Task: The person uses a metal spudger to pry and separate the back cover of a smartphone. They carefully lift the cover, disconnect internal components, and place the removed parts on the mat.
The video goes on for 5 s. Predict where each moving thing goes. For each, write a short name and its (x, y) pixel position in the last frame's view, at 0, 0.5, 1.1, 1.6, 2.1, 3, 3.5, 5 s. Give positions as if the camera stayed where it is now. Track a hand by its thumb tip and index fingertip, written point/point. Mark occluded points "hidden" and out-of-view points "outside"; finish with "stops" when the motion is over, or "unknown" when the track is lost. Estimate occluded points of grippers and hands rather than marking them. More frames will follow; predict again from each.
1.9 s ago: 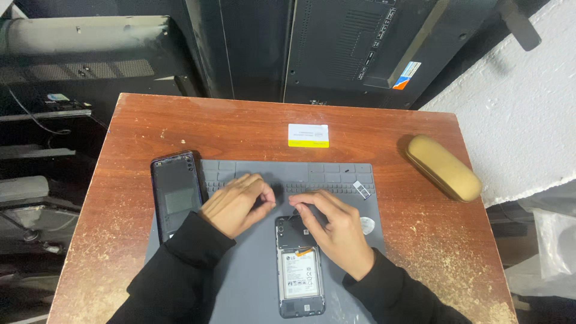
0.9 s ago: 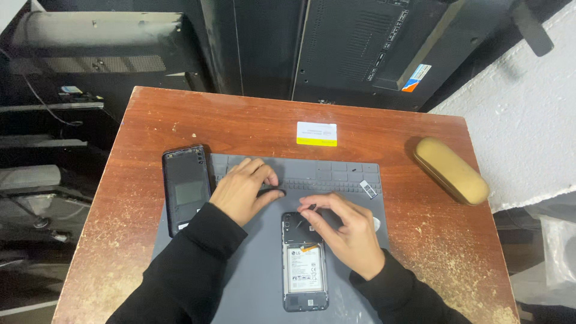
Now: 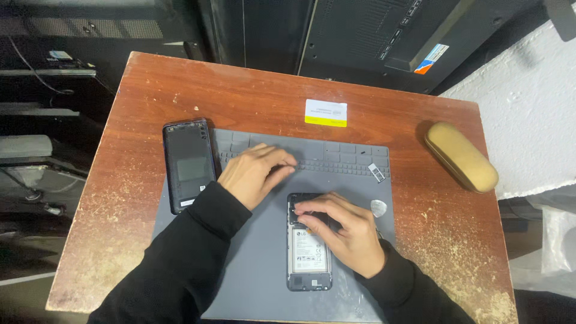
small black screwdriver: (303, 214) (305, 212) (368, 264) (377, 254) (351, 277) stops
thin metal pry tool with loop end: hidden hidden (361, 241) (361, 241) (361, 241) (355, 262) (351, 264) (358, 256)
black plastic speaker cover: (310, 282) (310, 282) (310, 282) (310, 282) (310, 282) (310, 282) (309, 282) (261, 261)
left hand: (292, 170)/(291, 166) (295, 174)/(286, 172) (307, 239)/(306, 236) (298, 291)/(299, 277) (297, 287)/(299, 277) (309, 296)/(306, 279) (310, 296)/(306, 279) (274, 288)/(262, 277)
right hand: (301, 219)/(299, 210) (300, 219)/(299, 207) (372, 262)/(374, 256) (362, 253)/(368, 240) (371, 233)/(377, 226) (331, 302)/(330, 298) (327, 299)/(328, 297) (368, 259)/(369, 255)

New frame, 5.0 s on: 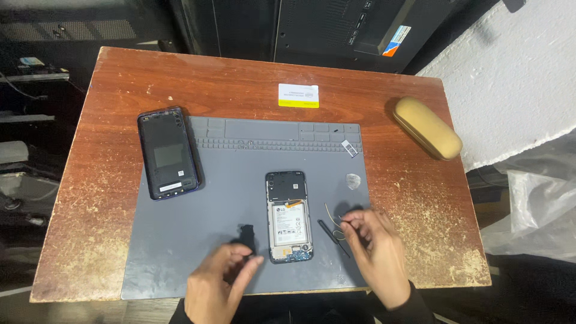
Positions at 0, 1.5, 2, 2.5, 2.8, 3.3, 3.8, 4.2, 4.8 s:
small black screwdriver: (331, 236) (345, 204) (305, 153) (287, 153) (286, 156) (281, 174) (280, 176) hidden hidden
black plastic speaker cover: (246, 239) (252, 250) stops
left hand: (259, 261)/(248, 253) (259, 257)/(250, 233) (264, 180)/(266, 170) (266, 177)/(269, 173) stops
right hand: (347, 228)/(348, 225) (348, 209)/(349, 204) (304, 160)/(303, 151) (290, 162)/(288, 157) (289, 166)/(287, 163) (279, 184)/(279, 178) (278, 187)/(278, 180) (278, 188)/(268, 180) (275, 189)/(261, 181)

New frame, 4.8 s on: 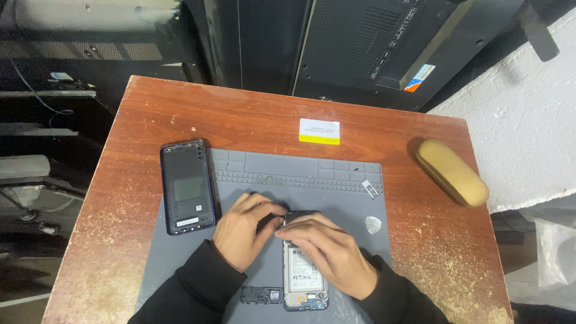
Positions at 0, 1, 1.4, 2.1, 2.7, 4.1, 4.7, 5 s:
left hand: (279, 219)/(284, 216) (280, 218)/(283, 215) (279, 218)/(283, 215) (281, 229)/(288, 224) (289, 243)/(279, 236) (288, 242)/(279, 232) (286, 238)/(279, 229) (282, 234)/(275, 234)
right hand: (294, 242)/(280, 231) (287, 248)/(283, 234) (295, 241)/(285, 235) (287, 250)/(282, 235) (298, 240)/(289, 226) (299, 241)/(289, 230) (304, 234)/(291, 222) (308, 233)/(295, 225)

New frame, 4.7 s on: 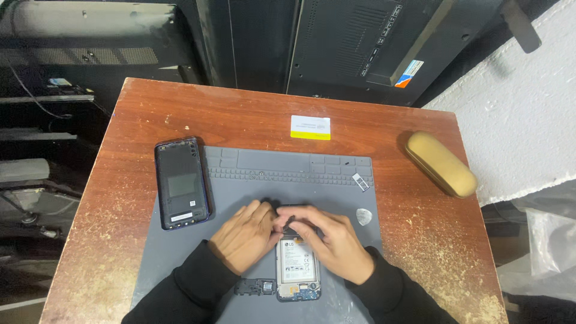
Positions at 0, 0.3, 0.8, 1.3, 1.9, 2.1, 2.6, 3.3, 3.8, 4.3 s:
small black screwdriver: (290, 221) (291, 222) (312, 208) (330, 210) (327, 217) (321, 220) (303, 224) hidden hidden hidden
left hand: (280, 232)/(273, 224) (276, 228)/(268, 228) (270, 225)/(269, 226) (254, 172)/(251, 172) (262, 175)/(264, 171) (291, 207)/(293, 201) (296, 221)/(299, 215) stops
right hand: (293, 224)/(281, 213) (296, 223)/(284, 216) (318, 209)/(311, 199) (334, 215)/(330, 203) (330, 219)/(327, 212) (322, 225)/(320, 216) (310, 231)/(306, 225) (309, 233)/(293, 219) (308, 229)/(302, 222) (308, 231)/(302, 222)

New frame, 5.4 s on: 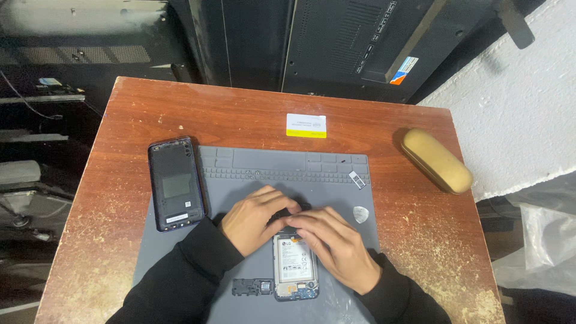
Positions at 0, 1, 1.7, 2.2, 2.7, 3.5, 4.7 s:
left hand: (291, 219)/(294, 214) (295, 218)/(296, 214) (292, 219)/(294, 214) (287, 218)/(295, 214) (294, 228)/(292, 223) (295, 232)/(290, 220) (294, 235)/(289, 224)
right hand: (301, 234)/(290, 221) (294, 243)/(290, 224) (302, 231)/(295, 213) (296, 238)/(291, 222) (297, 237)/(293, 227) (304, 231)/(295, 219) (322, 228)/(313, 221)

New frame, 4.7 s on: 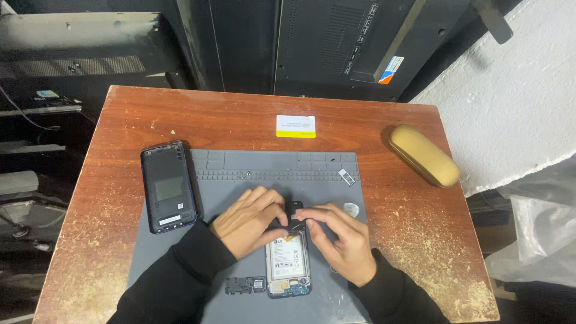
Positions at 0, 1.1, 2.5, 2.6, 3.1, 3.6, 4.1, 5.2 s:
right hand: (309, 222)/(301, 216) (298, 226)/(289, 217) (292, 229)/(284, 217) (293, 227)/(285, 215) (300, 222)/(291, 215) (305, 219)/(297, 213) (297, 227)/(288, 218) (289, 229)/(283, 215)

